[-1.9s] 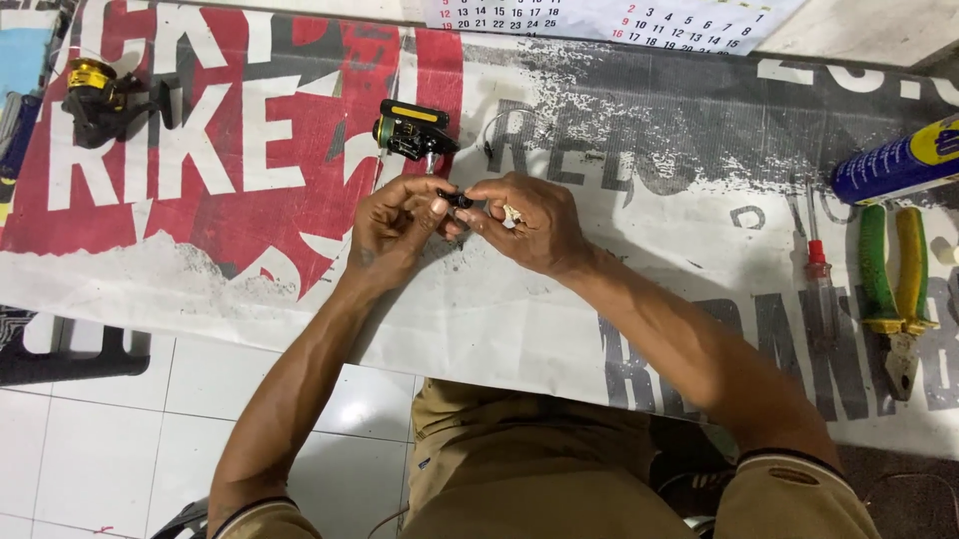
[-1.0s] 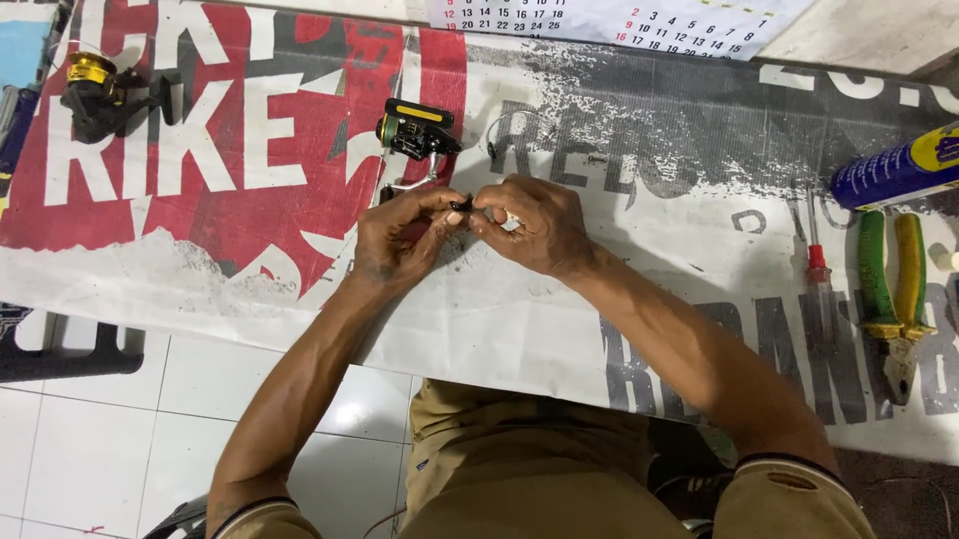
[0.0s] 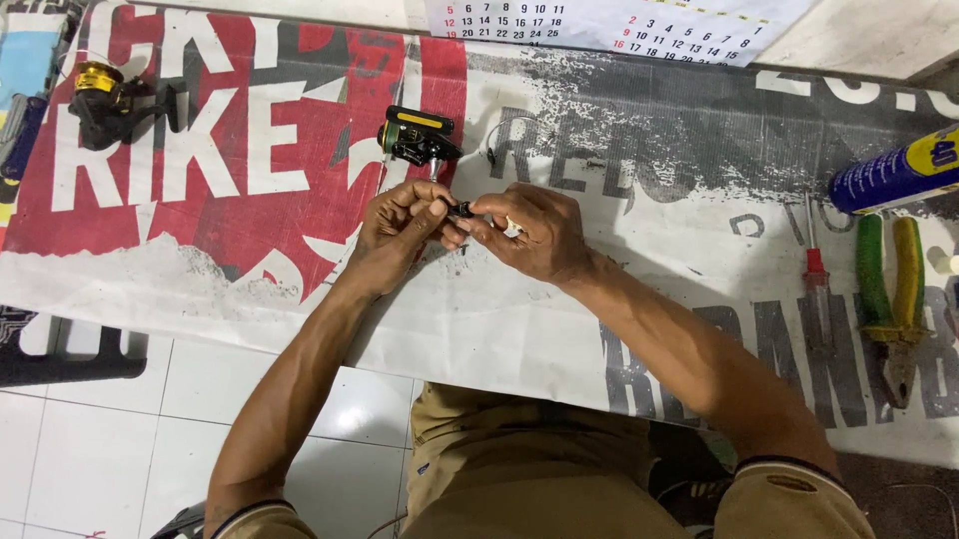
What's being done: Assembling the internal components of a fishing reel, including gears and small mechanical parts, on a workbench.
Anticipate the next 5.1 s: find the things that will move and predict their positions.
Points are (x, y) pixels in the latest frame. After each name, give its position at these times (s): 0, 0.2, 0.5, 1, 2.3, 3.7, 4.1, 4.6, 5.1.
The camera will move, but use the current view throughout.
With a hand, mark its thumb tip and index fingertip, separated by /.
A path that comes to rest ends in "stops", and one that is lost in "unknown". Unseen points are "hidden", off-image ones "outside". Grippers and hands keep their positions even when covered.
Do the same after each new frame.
small curved black reel part: (462, 210) (460, 208) (463, 209) (463, 220) (475, 216) (473, 201) (482, 175) stops
small crumpled white tissue: (512, 228) (513, 229) (518, 227) (511, 237) (520, 228) (516, 220) (526, 203) stops
left hand: (445, 201)/(454, 201) (449, 203)/(456, 199) (446, 205)/(454, 201) (459, 212)/(466, 200) (471, 210)/(470, 202) (459, 180)/(448, 232) (386, 156)/(378, 153) (410, 174)/(409, 121) (411, 165)/(412, 124)
right hand: (472, 219)/(473, 209) (474, 215)/(472, 210) (476, 210)/(466, 197) (480, 218)/(473, 216) (488, 209)/(478, 209) (485, 206)/(470, 180) (487, 196)/(487, 166) stops

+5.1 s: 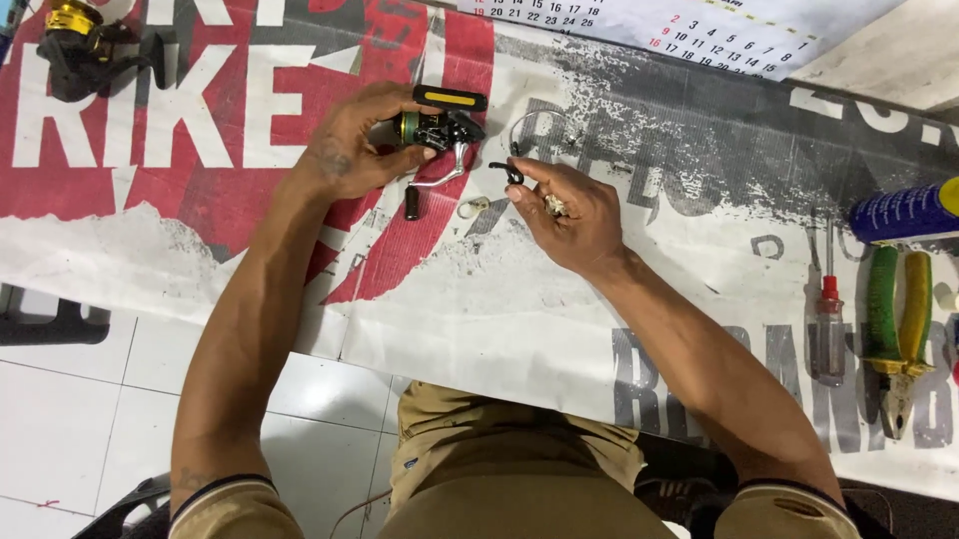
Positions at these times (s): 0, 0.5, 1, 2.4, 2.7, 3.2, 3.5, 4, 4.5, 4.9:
small curved black reel part: (509, 171) (510, 171) (505, 174) (505, 175) (504, 174) (504, 176) (504, 180) (519, 206) (530, 210) (537, 213)
small crumpled white tissue: (554, 204) (556, 204) (551, 207) (551, 205) (550, 206) (550, 207) (547, 207) (558, 224) (569, 241) (574, 240)
left hand: (431, 156)/(438, 111) (436, 164)/(441, 112) (434, 166)/(441, 122) (432, 162)/(433, 145) (432, 164)/(435, 144) (434, 162)/(435, 142) (432, 162)/(437, 141) (459, 213)/(449, 192) (463, 218)/(458, 217) (464, 213)/(464, 210)
right hand: (513, 195)/(517, 164) (513, 195)/(519, 164) (508, 199)/(513, 167) (508, 201)/(512, 168) (508, 201)/(512, 168) (507, 201)/(511, 169) (508, 201)/(509, 173) (532, 219)/(525, 198) (541, 235)/(537, 204) (542, 234)/(537, 200)

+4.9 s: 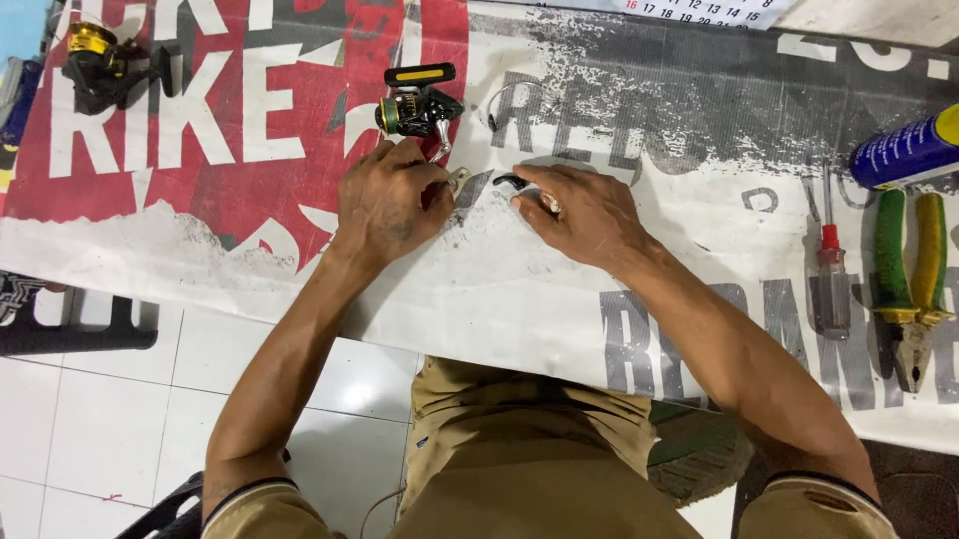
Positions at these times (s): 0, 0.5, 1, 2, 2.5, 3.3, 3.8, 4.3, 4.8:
small crumpled white tissue: (550, 204) (551, 203) (551, 204) (475, 203) (481, 197) stops
left hand: (443, 186)/(442, 183) (442, 190)/(440, 186) (435, 213)/(434, 196) (415, 190)/(419, 182) (408, 199)/(400, 171) (413, 189)/(419, 178) (410, 184)/(426, 178) (408, 180)/(417, 167) (409, 190)/(412, 159)
right hand: (518, 200)/(510, 167) (519, 197)/(510, 164) (516, 198)/(509, 166) (425, 208)/(430, 199) (434, 203)/(433, 199) (437, 200)/(437, 196) (438, 193)/(437, 186) stops

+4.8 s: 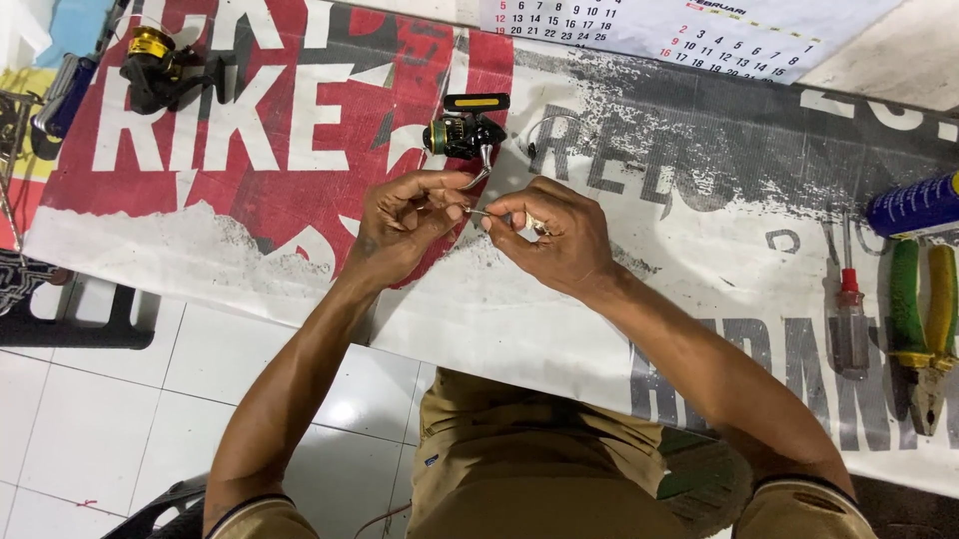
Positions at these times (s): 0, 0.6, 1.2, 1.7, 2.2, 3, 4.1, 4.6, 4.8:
black fishing reel with green line: (466, 135) (466, 135) (466, 135) (466, 135) (465, 135) (464, 139) (472, 154) (465, 153) (445, 138)
thin metal pin: (475, 211) (477, 211) (479, 210) (457, 171) hidden hidden (463, 203) (462, 194) (449, 174)
small crumpled white tissue: (535, 225) (539, 226) (538, 225) (545, 194) hidden hidden hidden hidden hidden
left hand: (460, 209)/(465, 180) (463, 210)/(468, 189) (468, 210)/(471, 196) (443, 166)/(444, 163) (433, 145)/(432, 143) (439, 156)/(440, 149) (457, 196)/(455, 189) (450, 183)/(456, 175) (437, 164)/(438, 159)
right hand: (488, 217)/(490, 208) (490, 219)/(491, 205) (491, 218)/(492, 206) (507, 207)/(508, 174) (477, 167)/(498, 123) (485, 132)/(492, 128) (497, 116)/(507, 145) (502, 126)/(486, 144) (479, 122)/(463, 110)

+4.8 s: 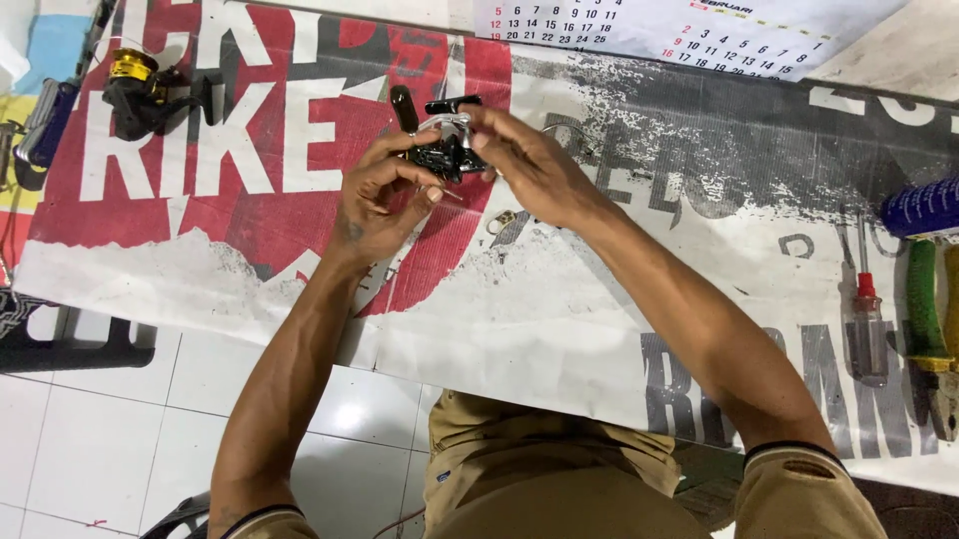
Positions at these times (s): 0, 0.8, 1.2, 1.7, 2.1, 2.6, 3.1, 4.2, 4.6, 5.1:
left hand: (440, 184)/(441, 180) (432, 175)/(432, 171) (436, 179)/(436, 173) (439, 181)/(438, 179) (446, 192)/(445, 184) (433, 181)/(432, 177) (426, 179)/(416, 175) (431, 172)/(424, 174) (428, 174)/(421, 174) (431, 170)/(411, 133)
right hand: (481, 139)/(463, 125) (468, 189)/(459, 134) (475, 177)/(468, 136) (468, 183)/(459, 135) (465, 195)/(459, 140) (454, 189)/(456, 139) (452, 195)/(459, 143) (452, 201)/(460, 148) (448, 199)/(460, 145) (448, 191)/(460, 139)

